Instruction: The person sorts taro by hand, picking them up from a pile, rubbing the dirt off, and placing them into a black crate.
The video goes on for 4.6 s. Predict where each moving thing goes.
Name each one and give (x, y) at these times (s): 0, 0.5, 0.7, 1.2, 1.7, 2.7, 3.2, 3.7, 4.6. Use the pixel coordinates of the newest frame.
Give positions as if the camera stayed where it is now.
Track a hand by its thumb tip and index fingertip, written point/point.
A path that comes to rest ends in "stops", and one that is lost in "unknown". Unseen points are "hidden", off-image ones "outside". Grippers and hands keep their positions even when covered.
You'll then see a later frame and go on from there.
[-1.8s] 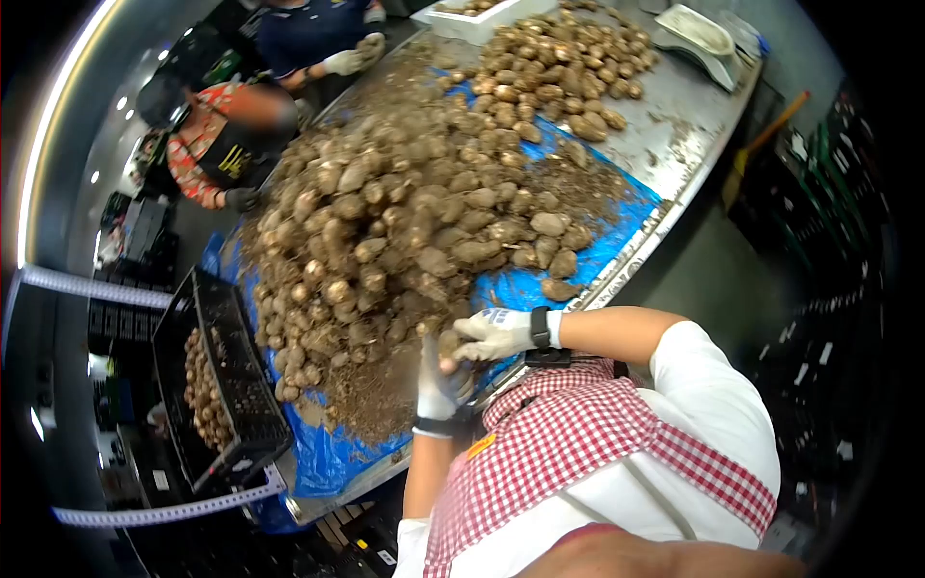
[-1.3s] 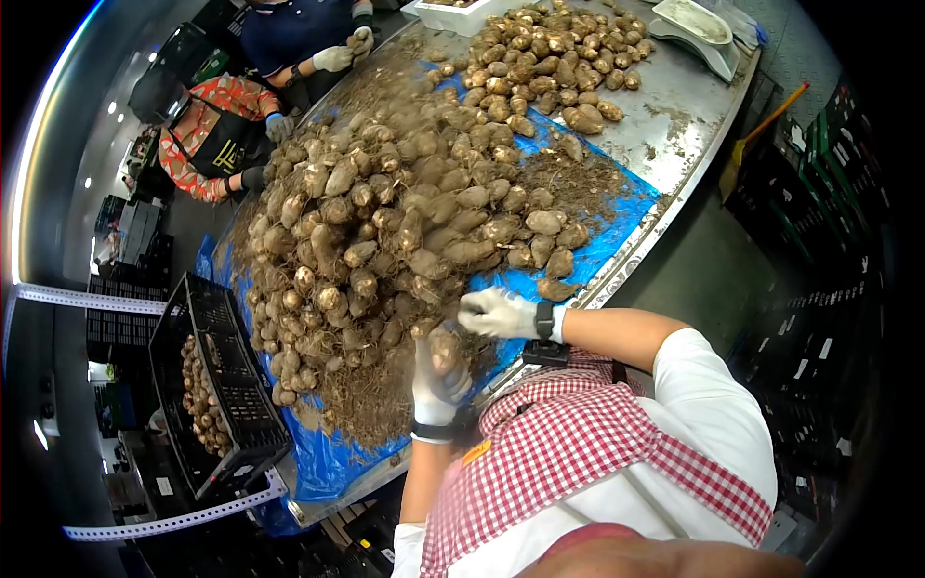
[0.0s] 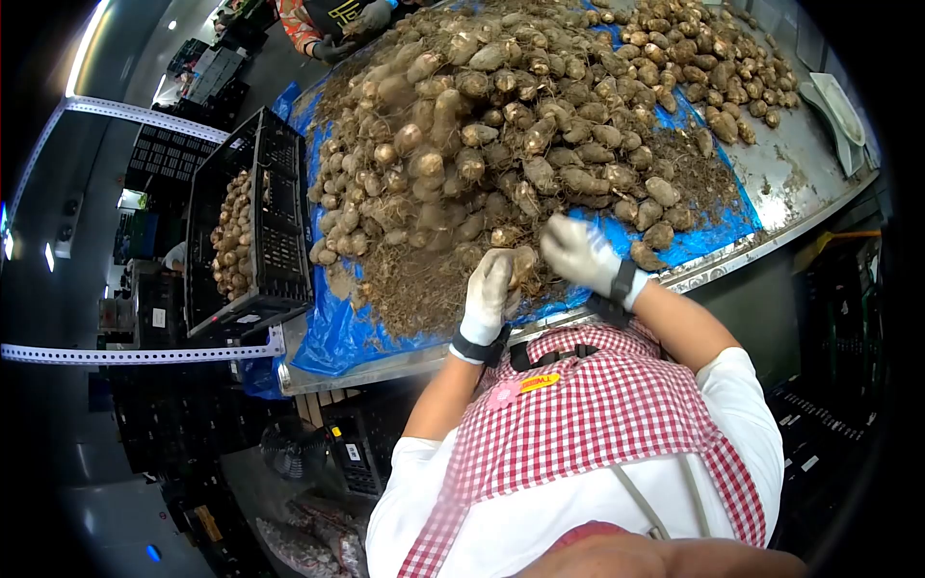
oval pale brown taro: (662, 191) (662, 191) (662, 191) (662, 191) (662, 191) (653, 189) (532, 239) (519, 210) hidden
left hand: (506, 255)/(517, 255) (511, 259)/(516, 251) (485, 253)/(508, 252) (493, 249)/(513, 242) (531, 273)/(513, 233) (534, 248)/(538, 242) (511, 217)/(531, 225) (523, 226)/(519, 232) (514, 236)/(527, 251)
right hand: (546, 241)/(558, 241) (532, 252)/(544, 249) (548, 232)/(569, 239) (557, 223)/(558, 224) (553, 226)/(559, 232) (645, 205)/(653, 178) (529, 263)/(534, 225) (524, 226)/(528, 238) (522, 241)/(520, 243)

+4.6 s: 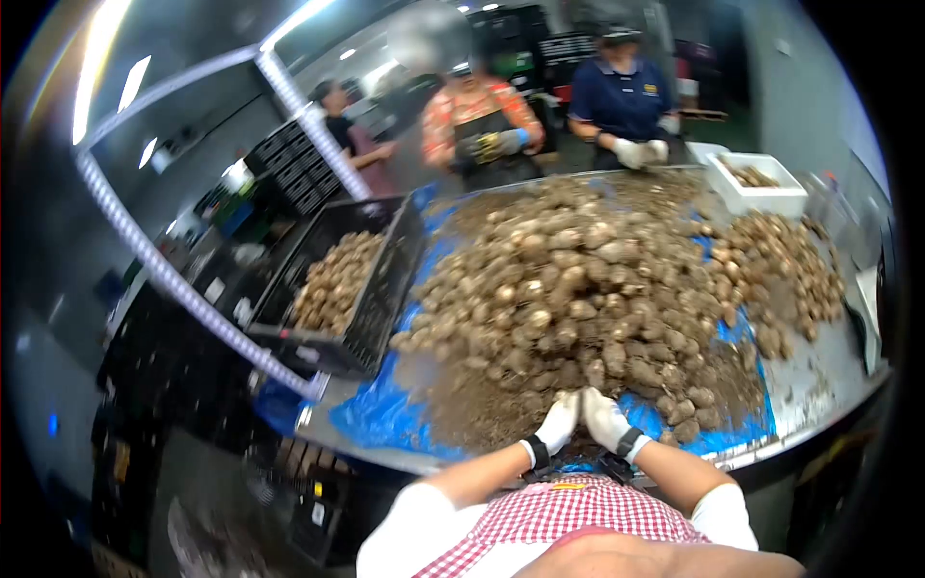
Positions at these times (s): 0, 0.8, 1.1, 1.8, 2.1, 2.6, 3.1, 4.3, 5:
left hand: (578, 397)/(582, 413) (586, 410)/(594, 425) (590, 412)/(598, 396) (572, 387)/(586, 402) (580, 386)/(586, 389) (579, 404)/(585, 385) (564, 384)/(592, 399) (580, 399)/(589, 404) (581, 413)/(582, 396)
right hand: (580, 404)/(578, 405) (574, 434)/(586, 433) (600, 406)/(603, 393) (586, 421)/(594, 391) (591, 400)/(596, 395) (579, 416)/(597, 417) (611, 402)/(611, 395) (589, 421)/(589, 402) (598, 416)/(603, 399)

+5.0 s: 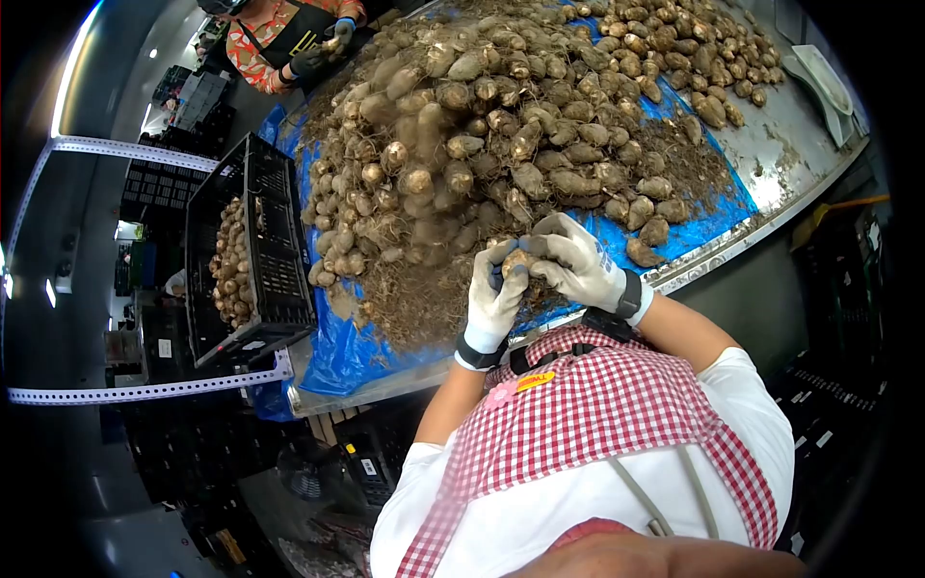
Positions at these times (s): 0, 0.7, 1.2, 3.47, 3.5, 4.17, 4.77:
oval pale brown taro: (517, 264) (529, 263) (565, 265) hidden hidden hidden hidden
brown taro with pale tip: (639, 212) (639, 212) (639, 212) (513, 264) (512, 267) (499, 259) (508, 262)
left hand: (516, 269)/(508, 246) (524, 274)/(504, 246) (546, 280)/(519, 246) (493, 237)/(510, 255) (489, 239)/(514, 260) (471, 249)/(505, 255) (497, 252)/(495, 241)
right hand: (534, 269)/(530, 246) (541, 272)/(553, 275) (567, 258)/(561, 266) (511, 248)/(513, 252) (509, 253)/(510, 245) (506, 253)/(501, 244) (515, 252)/(514, 246)

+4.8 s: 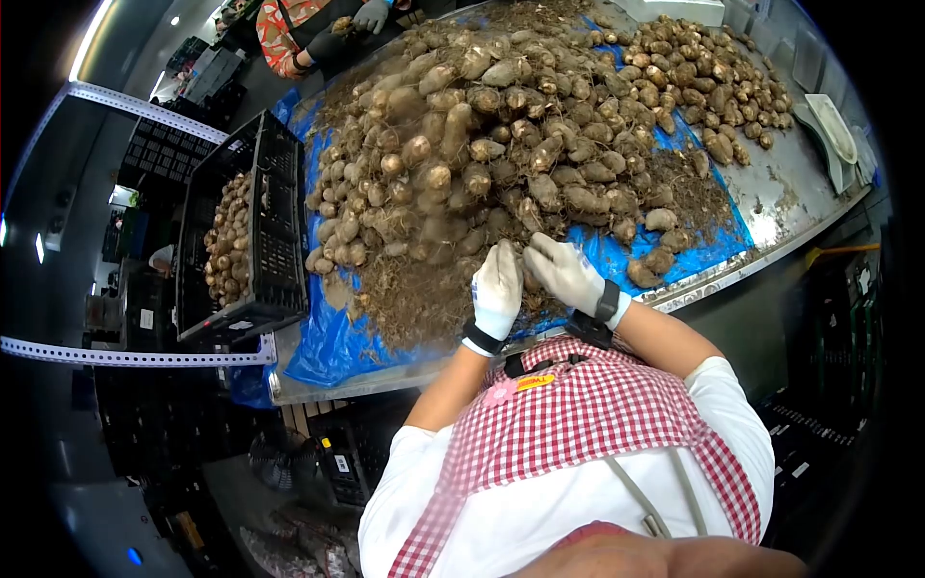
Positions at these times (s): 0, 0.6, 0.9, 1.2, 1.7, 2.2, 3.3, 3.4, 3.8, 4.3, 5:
plump brown taro: (659, 260) (659, 260) (659, 260) (659, 260) (647, 226) (633, 249) (521, 258) (521, 259) (520, 264) (520, 270) (527, 275)
left hand: (510, 255)/(508, 244) (486, 248)/(513, 258) (489, 252)/(505, 249) (491, 243)/(531, 256) (243, 246)/(269, 228) (535, 230)/(545, 232) (510, 240)/(521, 239) (500, 232)/(517, 238) (509, 224)/(516, 232) (504, 236)/(500, 215) (499, 243)/(524, 229)
right hand: (528, 256)/(526, 252) (530, 265)/(520, 247) (530, 268)/(516, 251) (540, 241)/(520, 241) (649, 246)/(644, 225) (628, 265)/(632, 240) (520, 265)/(536, 254) (520, 257)/(532, 250) (516, 235)/(520, 234) (520, 246)/(517, 271) (533, 247)/(522, 250)

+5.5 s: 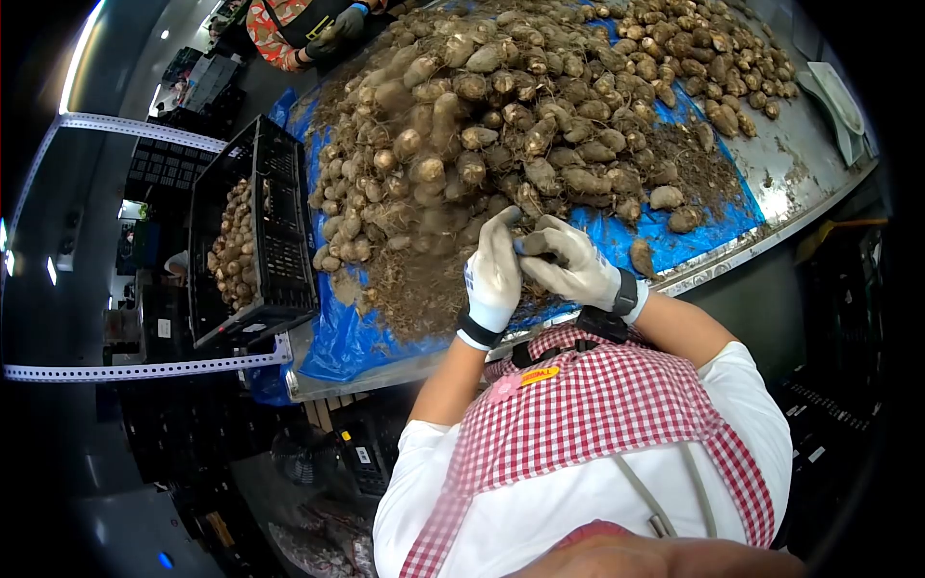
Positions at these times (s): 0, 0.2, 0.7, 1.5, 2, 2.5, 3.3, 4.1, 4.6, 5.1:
plump brown taro: (526, 263) (543, 275) (529, 270) (525, 279) (511, 252) (506, 245) (500, 249) (514, 249) (521, 269) (524, 264)
left hand: (504, 230)/(512, 213) (517, 245)/(517, 222) (512, 250)/(511, 228) (488, 242)/(526, 226) (486, 238)/(516, 232) (513, 265)/(489, 233) (483, 244)/(509, 236) (502, 254)/(514, 227) (492, 254)/(520, 244) (491, 244)/(520, 241)
right hand: (529, 263)/(527, 249) (532, 252)/(526, 233) (529, 286)/(550, 280) (519, 245)/(516, 239) (517, 270)/(532, 266) (513, 261)/(522, 255) (520, 294)/(529, 277) (541, 266)/(550, 245) (535, 299)/(552, 290) (530, 262)/(544, 258)

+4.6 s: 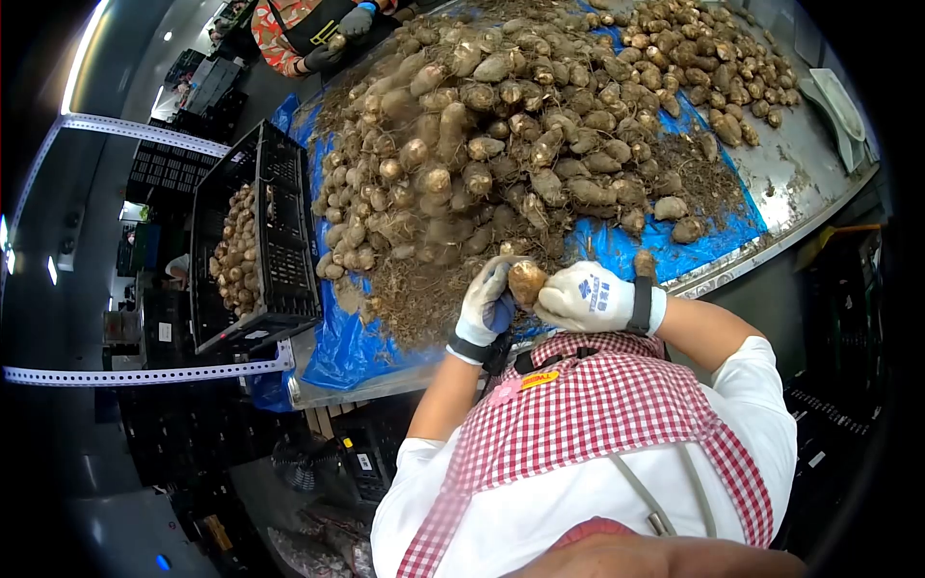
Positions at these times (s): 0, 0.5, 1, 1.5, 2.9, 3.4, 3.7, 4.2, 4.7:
plump brown taro: (528, 282) (530, 276) (525, 264) (524, 262) (524, 261) (533, 280) (534, 288) (541, 280) (545, 295)
left hand: (499, 267)/(526, 256) (498, 256)/(526, 253) (509, 252)/(524, 246) (508, 254)/(516, 243) (519, 255)/(518, 243) (520, 251)/(533, 261) (522, 252)/(537, 270) (516, 256)/(544, 268) (530, 265)/(541, 285)
right hand: (541, 311)/(558, 303) (537, 275)/(551, 270) (541, 275)/(548, 279) (549, 254)/(558, 260) (545, 271)/(550, 278) (546, 288)/(553, 282) (551, 291)/(556, 293) (548, 276)/(554, 272) (541, 300)/(551, 275)

